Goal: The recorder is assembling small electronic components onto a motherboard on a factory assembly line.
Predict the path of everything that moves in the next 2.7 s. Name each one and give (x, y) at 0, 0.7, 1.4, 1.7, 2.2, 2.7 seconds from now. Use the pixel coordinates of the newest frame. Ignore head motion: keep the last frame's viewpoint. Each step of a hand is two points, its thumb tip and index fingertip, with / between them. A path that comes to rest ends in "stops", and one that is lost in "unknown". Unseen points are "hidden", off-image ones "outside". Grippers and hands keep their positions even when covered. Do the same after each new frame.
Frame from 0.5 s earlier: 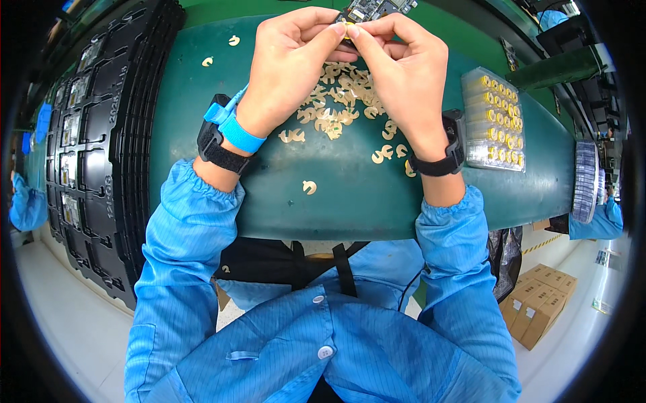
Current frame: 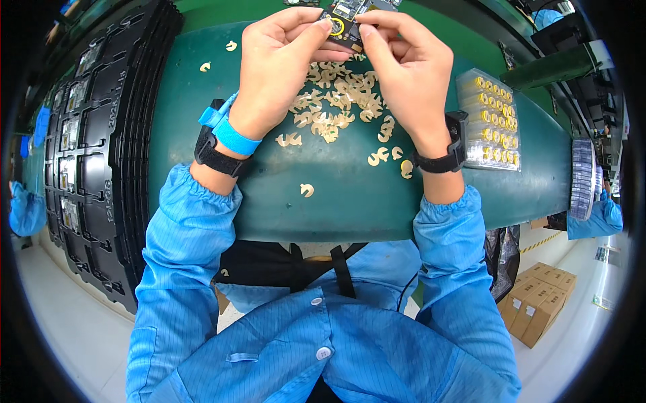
black circuit board with yellow ring: (351, 18) (361, 4) (423, 5) stops
small round yellow component: (407, 169) (407, 169) (407, 169) (407, 167) (365, 50) (357, 60)
left hand: (328, 22)/(338, 18) (333, 26)/(339, 23) (339, 46)/(340, 30) (336, 41)/(343, 39) (361, 52)/(373, 49) (335, 41)/(342, 42)
right hand: (365, 32)/(362, 24) (376, 19)/(379, 28) (437, 68)/(438, 64) (405, 174)/(412, 157) (371, 43)/(370, 44) (378, 30)/(373, 35)

